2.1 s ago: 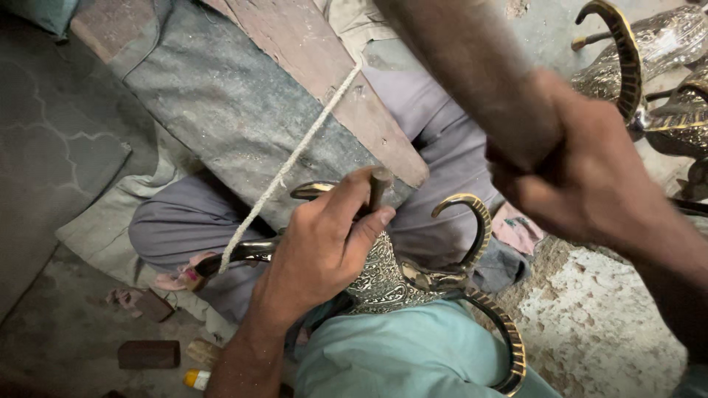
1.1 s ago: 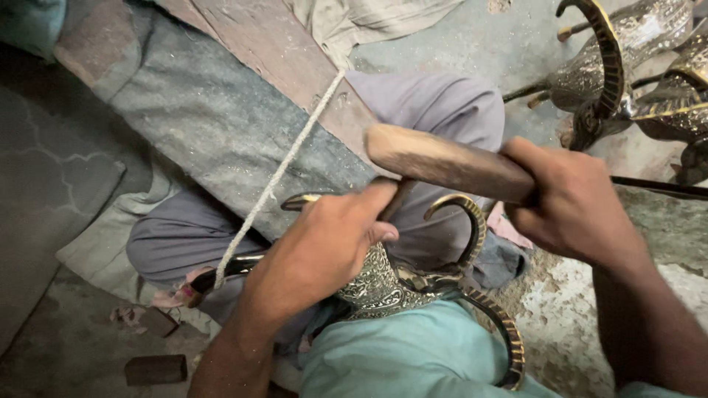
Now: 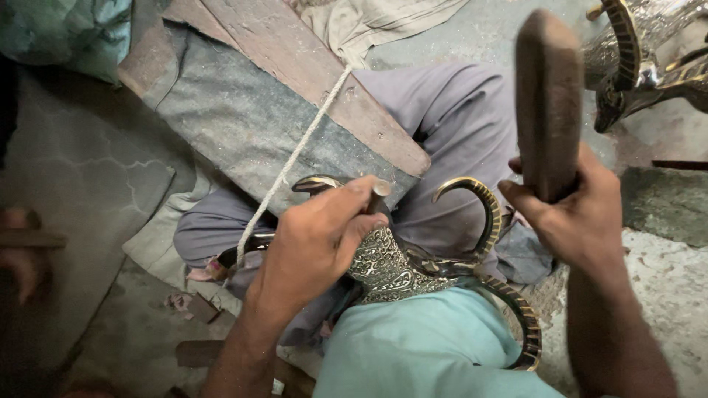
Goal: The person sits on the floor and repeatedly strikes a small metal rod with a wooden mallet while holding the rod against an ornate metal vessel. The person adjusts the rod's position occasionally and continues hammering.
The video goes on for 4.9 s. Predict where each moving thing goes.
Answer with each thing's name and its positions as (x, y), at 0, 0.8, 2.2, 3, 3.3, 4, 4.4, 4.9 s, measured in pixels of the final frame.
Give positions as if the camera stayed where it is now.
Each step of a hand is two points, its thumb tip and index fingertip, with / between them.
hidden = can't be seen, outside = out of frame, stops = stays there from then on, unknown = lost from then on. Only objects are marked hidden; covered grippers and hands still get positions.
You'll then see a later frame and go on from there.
flat wooden mallet: (550, 122) (494, 137) (515, 127) (577, 146) (504, 194) (528, 167) (577, 152) (532, 182)
small metal rod chisel: (376, 202) (377, 192) (381, 192) (401, 202) (409, 214) (397, 210) (400, 215) (402, 212)
left hand: (383, 218)/(374, 184) (383, 215)/(372, 176) (382, 216)/(376, 179) (386, 224)/(401, 195) (388, 231)/(401, 209) (387, 234)/(397, 198) (381, 234)/(395, 206) (388, 238)/(407, 203)
right hand: (506, 187)/(529, 150) (543, 174)/(532, 110) (525, 176)/(541, 122) (542, 192)/(543, 164) (532, 205)/(538, 177) (529, 191)/(545, 159) (514, 205)/(528, 170) (524, 210)/(527, 179)

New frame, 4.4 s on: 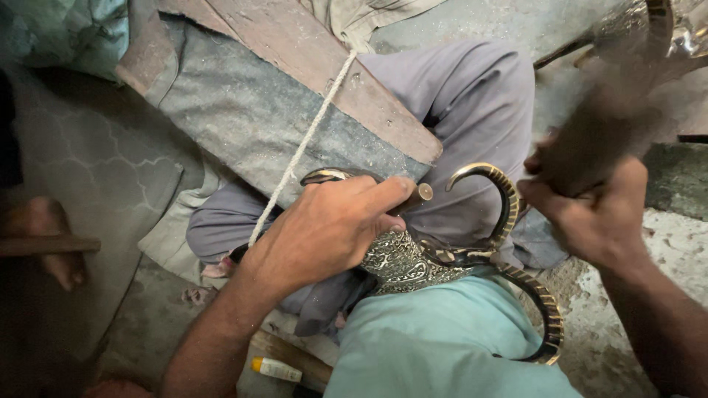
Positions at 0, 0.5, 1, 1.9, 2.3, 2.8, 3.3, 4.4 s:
flat wooden mallet: (597, 127) (549, 162) (545, 174) (634, 173) (599, 119) (464, 148) (436, 235) (473, 171)
small metal rod chisel: (412, 201) (414, 199) (416, 198) (420, 202) (277, 240) (328, 244) hidden (350, 229)
left hand: (392, 222)/(406, 192) (400, 226)/(419, 189) (398, 225)/(415, 190) (402, 226)/(417, 193) (312, 232)/(285, 223) (356, 229)/(333, 235) (370, 212)/(345, 211) (367, 208)/(341, 198)
right hand: (530, 187)/(545, 149) (541, 191)/(544, 159) (543, 198)/(553, 172) (559, 193)/(563, 179) (553, 174)/(582, 145) (535, 134)/(509, 109) (378, 210)/(344, 205) (547, 144)/(496, 100)

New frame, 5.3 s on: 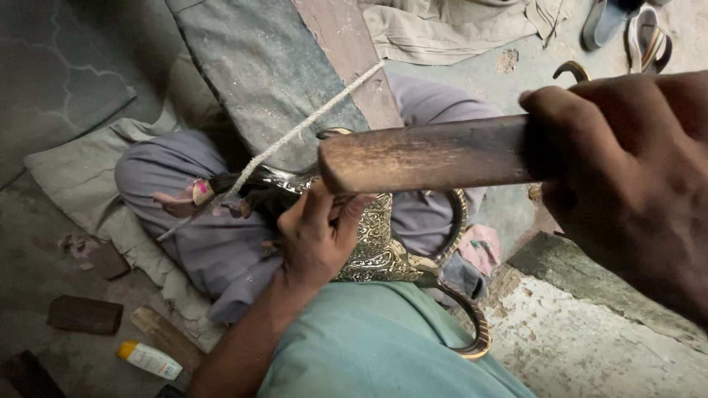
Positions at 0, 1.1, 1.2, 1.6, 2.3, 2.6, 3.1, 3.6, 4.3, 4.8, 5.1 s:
flat wooden mallet: (487, 151) (492, 169) (481, 192) (488, 164) (529, 136) (530, 133) (498, 145) (497, 141) (510, 134) (496, 159) (498, 138)
small metal rod chisel: (335, 210) hidden hidden (327, 217) (377, 156) (371, 167) (347, 178) (354, 171) (363, 166) (370, 162) (374, 160)
left hand: (367, 197)/(345, 177) (367, 200)/(352, 173) (368, 199)/(355, 173) (351, 198)/(324, 168) (386, 170)/(378, 134) (388, 179)/(376, 153) (382, 179)/(373, 152) (385, 178)/(377, 157) (383, 174)/(375, 156) (386, 176)/(383, 153) (380, 179)/(379, 141)
right hand: (558, 163)/(542, 107) (544, 200)/(537, 131) (553, 203)/(538, 135) (539, 165)/(532, 117) (568, 178)/(592, 129) (577, 178)/(594, 110) (547, 165)/(546, 93) (553, 167)/(538, 100) (552, 169)/(573, 102) (560, 178)/(559, 128) (546, 180)/(546, 139)

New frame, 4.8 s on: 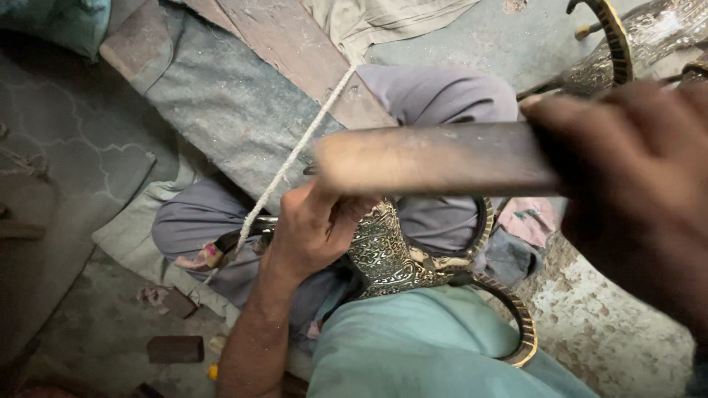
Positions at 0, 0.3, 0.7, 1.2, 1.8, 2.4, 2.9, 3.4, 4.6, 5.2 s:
flat wooden mallet: (487, 158) (489, 128) (489, 157) (490, 70) (455, 51) (470, 29) (508, 1) (476, 99) (521, 152) (426, 145)
small metal rod chisel: (355, 188) (358, 185) (352, 176) (344, 165) (348, 167) (346, 167) (347, 162) (353, 172) (219, 165) (154, 248)
left hand: (376, 196)/(364, 176) (370, 201)/(356, 165) (374, 201)/(357, 188) (368, 179)/(349, 149) (372, 181)/(349, 153) (369, 181)/(350, 151) (370, 177)/(349, 149) (376, 181)/(362, 158) (232, 171)/(220, 177) (162, 238)/(169, 244)
right hand: (573, 162)/(550, 112) (561, 162)/(544, 120) (578, 173)/(549, 106) (561, 105)/(557, 35) (524, 106)/(523, 53) (532, 100)/(514, 28) (556, 103)/(538, 50) (553, 105)/(532, 54) (490, 178)/(509, 168) (424, 197)/(443, 176)

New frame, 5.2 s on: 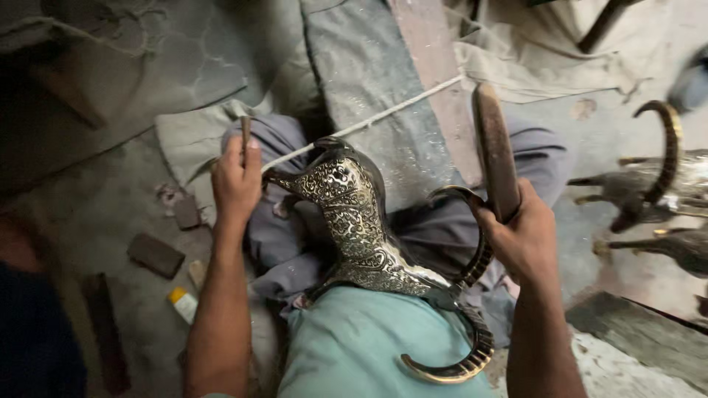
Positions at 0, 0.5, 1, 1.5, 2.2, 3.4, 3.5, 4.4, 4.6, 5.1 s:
flat wooden mallet: (498, 166) (514, 187) (485, 177) (487, 161) (463, 189) (461, 201) (513, 196) (568, 195) (474, 208) (468, 217)
small metal rod chisel: (244, 138) (250, 135) (343, 152) (353, 161) (350, 165) (351, 168) (356, 171) (358, 160) (358, 166) (346, 145)
left hand: (257, 133)/(254, 144) (275, 145)/(267, 138) (344, 174)/(349, 138) (348, 177)/(362, 153) (333, 176)/(355, 159) (332, 171)/(357, 152) (335, 176)/(355, 156) (352, 175)/(365, 145) (341, 174)/(366, 155) (345, 161)/(355, 127)
right hand: (476, 207)/(497, 199) (486, 225)/(512, 212) (488, 241)/(516, 174) (487, 222)/(516, 155) (491, 214)/(502, 159) (489, 234)/(504, 184) (494, 242)/(500, 200) (515, 245)/(524, 202) (514, 247)/(508, 202) (481, 243)/(496, 212)

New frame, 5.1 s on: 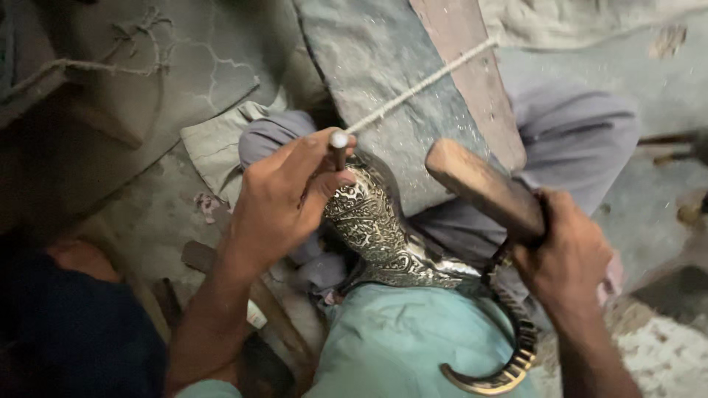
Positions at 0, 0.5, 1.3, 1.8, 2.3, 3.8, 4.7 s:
flat wooden mallet: (503, 201) (574, 189) (589, 168) (571, 184) (531, 214) (569, 130) (509, 56)
small metal rod chisel: (338, 155) (425, 162) (428, 173) (434, 169) (427, 172) (383, 126) (387, 124)
left hand: (342, 171)/(343, 135) (419, 187)/(437, 136) (420, 197)/(428, 157) (425, 191)/(435, 153) (423, 195)/(432, 157) (404, 151)/(395, 115) (404, 150)/(387, 136)
right hand: (521, 229)/(537, 193) (553, 252)/(587, 213) (572, 240)/(587, 187) (567, 236)/(603, 177) (566, 250)/(586, 204) (550, 216)/(584, 150) (556, 118)/(541, 70)

